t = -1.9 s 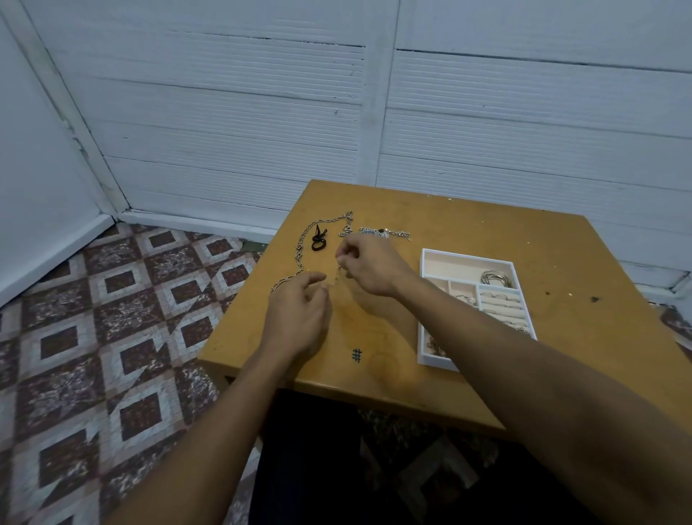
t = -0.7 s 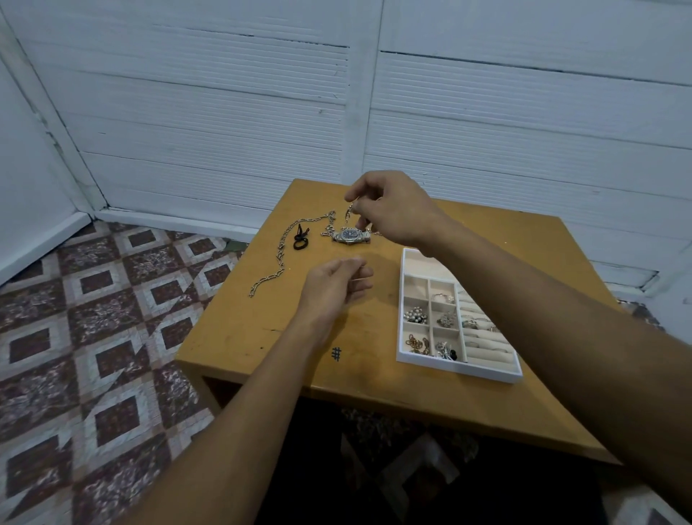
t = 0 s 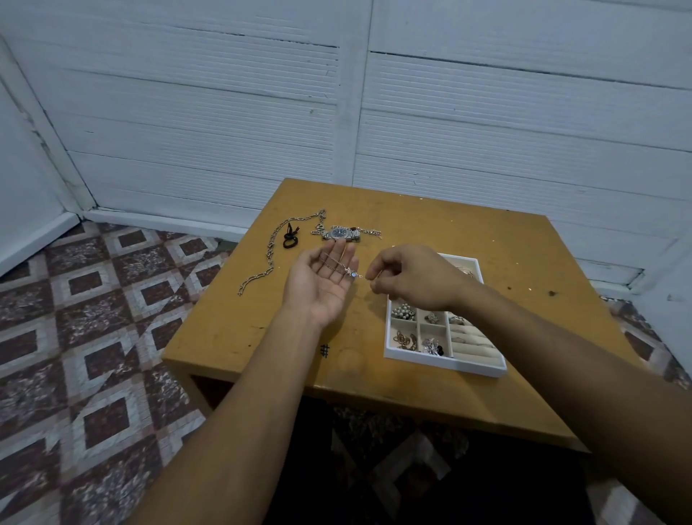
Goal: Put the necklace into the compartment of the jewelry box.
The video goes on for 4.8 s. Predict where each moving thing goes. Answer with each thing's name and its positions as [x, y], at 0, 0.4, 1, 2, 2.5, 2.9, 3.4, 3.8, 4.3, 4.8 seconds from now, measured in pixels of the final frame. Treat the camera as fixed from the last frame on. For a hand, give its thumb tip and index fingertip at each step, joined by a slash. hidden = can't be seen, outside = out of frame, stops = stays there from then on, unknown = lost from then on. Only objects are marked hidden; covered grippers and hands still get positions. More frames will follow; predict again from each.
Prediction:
thin silver chain: [348, 271] [373, 289] [420, 309] hidden hidden hidden hidden hidden hidden hidden
chain bracelet with black plate: [354, 228] [354, 228] [354, 228] [354, 228] [354, 228] [354, 228] [354, 228] [364, 228] [369, 209] [370, 180]
left hand: [331, 249]/[341, 241] [362, 259]/[375, 258] [407, 277]/[427, 293] [447, 286]/[449, 316] [400, 278]/[410, 287] [361, 275]/[360, 268] [354, 277]/[351, 259] [354, 250]/[356, 235] [353, 198]/[358, 192] [365, 211]/[374, 192]
right hand: [372, 284]/[368, 283] [391, 277]/[386, 278] [423, 291]/[413, 277] [462, 309]/[455, 303] [443, 299]/[437, 280] [402, 255]/[395, 242] [369, 231]/[368, 224] [378, 220]/[381, 217] [377, 188]/[374, 191] [382, 156]/[372, 156]

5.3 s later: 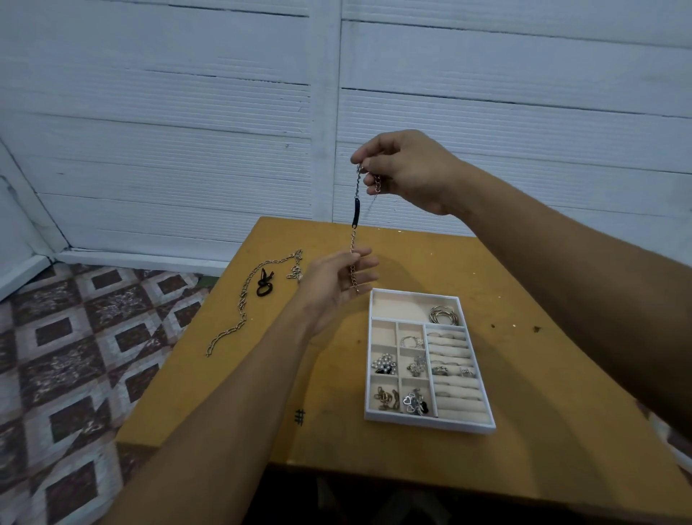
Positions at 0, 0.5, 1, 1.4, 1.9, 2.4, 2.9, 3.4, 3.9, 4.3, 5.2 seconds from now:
chain bracelet with black plate: [356, 213] [369, 247] [353, 281] [357, 286] [367, 305] [397, 350] [382, 354] [375, 374] [374, 378] [387, 392] [383, 398]
left hand: [354, 258]/[371, 254] [353, 266]/[374, 269] [335, 256]/[355, 253] [339, 255]/[357, 254] [355, 270]/[377, 274] [398, 318]/[417, 325] [380, 334]/[396, 338] [369, 348]/[387, 357] [370, 344]/[392, 360] [375, 347]/[393, 358] [292, 346]/[292, 329]
right hand: [368, 168]/[355, 167] [385, 205]/[372, 205] [404, 305]/[396, 299] [407, 329]/[405, 330] [412, 330]/[410, 331] [391, 322]/[394, 317] [388, 337]/[382, 340] [387, 365]/[375, 364] [394, 389]/[383, 380] [405, 396]/[391, 388] [320, 319]/[310, 313]

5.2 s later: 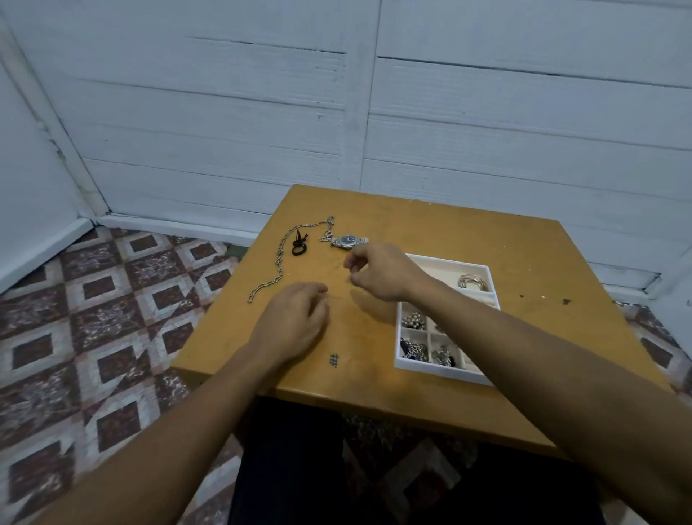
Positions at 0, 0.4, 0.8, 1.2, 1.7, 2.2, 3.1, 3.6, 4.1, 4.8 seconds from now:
black looped jewelry piece: [299, 244] [299, 244] [303, 256] [318, 263] [374, 244] [423, 278] [412, 291] stops
left hand: [328, 297]/[327, 284] [324, 311]/[323, 294] [324, 310]/[325, 294] [325, 310]/[327, 293] [371, 298]/[373, 287] [409, 302]/[407, 302] [405, 304]/[404, 303] [402, 305]/[406, 299] [402, 298]/[402, 288] [274, 282]/[261, 273]
right hand: [354, 274]/[344, 268] [302, 256]/[293, 233] [309, 257]/[302, 252] [316, 261]/[320, 255] [375, 244]/[379, 242] [423, 280]/[421, 275] [416, 295]/[411, 289] [422, 296]/[401, 297] [427, 262]/[413, 264] [314, 255]/[301, 242]

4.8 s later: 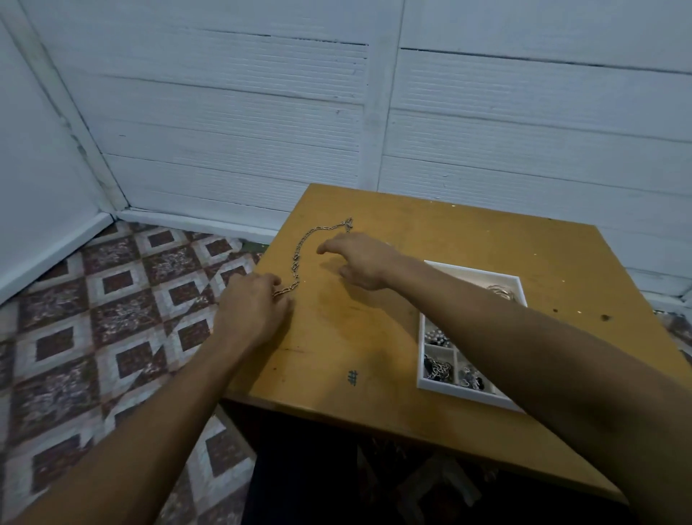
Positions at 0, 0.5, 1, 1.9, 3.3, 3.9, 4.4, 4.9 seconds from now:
long silver chain necklace: [296, 258] [293, 287] [296, 279] [281, 232] [325, 240] [333, 237] [337, 241] [329, 232]
left hand: [291, 291]/[278, 279] [271, 295]/[265, 300] [265, 278]/[263, 282] [252, 214]/[275, 209] [231, 158]/[249, 149] [328, 205]/[355, 208] [346, 222]/[359, 221] [322, 202]/[342, 206]
right hand: [334, 263]/[320, 247] [299, 275]/[293, 278] [298, 277]/[296, 276] [288, 238]/[288, 243] [347, 258]/[345, 270] [333, 189]/[335, 205] [332, 193]/[340, 204] [345, 209]/[349, 200]

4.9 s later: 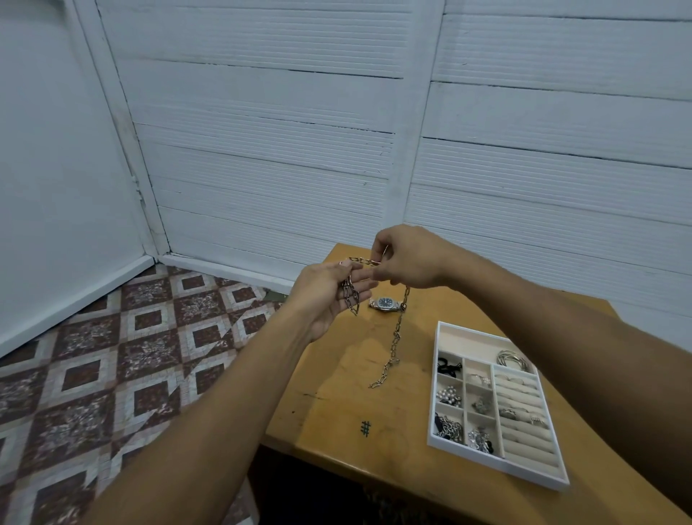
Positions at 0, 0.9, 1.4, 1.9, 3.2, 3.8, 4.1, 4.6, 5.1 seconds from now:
long silver chain necklace: [353, 289] [340, 273] [339, 289] [387, 305] [386, 299] [373, 276] [372, 275] [412, 314] [426, 321]
left hand: [348, 263]/[365, 268] [305, 245]/[316, 236] [312, 254]/[324, 250] [381, 280]/[402, 281] [376, 280]/[401, 279] [360, 263]/[378, 253] [356, 259]/[372, 246] [408, 285]/[426, 288] [408, 263]/[452, 301]
right hand: [368, 271]/[372, 264] [401, 327]/[405, 331] [398, 281]/[403, 297] [377, 269]/[386, 271] [393, 272]/[401, 271] [400, 309]/[400, 307] [422, 319]/[418, 324] [413, 296]/[406, 292] [419, 310]/[410, 287]

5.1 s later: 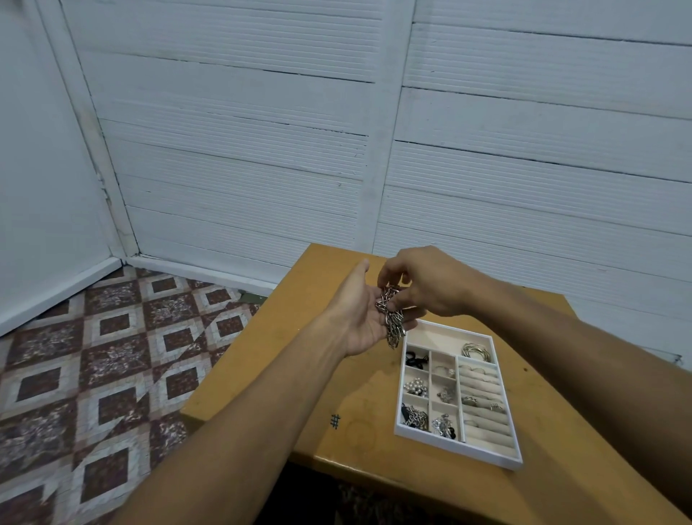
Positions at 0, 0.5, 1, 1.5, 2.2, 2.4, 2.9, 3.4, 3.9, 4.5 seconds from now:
long silver chain necklace: [391, 315] [391, 317] [400, 313] [423, 300] [445, 309] [445, 316] [438, 330] [439, 338] [438, 338] [433, 335]
left hand: [375, 259]/[416, 295] [378, 258]/[416, 296] [387, 257]/[422, 294] [419, 297]/[446, 287] [448, 321]/[450, 305] [443, 328]/[448, 314] [432, 335]/[440, 325] [428, 332]/[438, 329] [428, 331]/[426, 321] [429, 335]/[421, 323]
right hand: [385, 304]/[377, 283] [388, 305]/[386, 292] [399, 296]/[398, 290] [426, 282]/[424, 279] [452, 302]/[451, 299] [452, 313]/[452, 309] [449, 340]/[445, 331] [449, 339]/[444, 334] [456, 334]/[453, 332] [439, 332]/[443, 329]

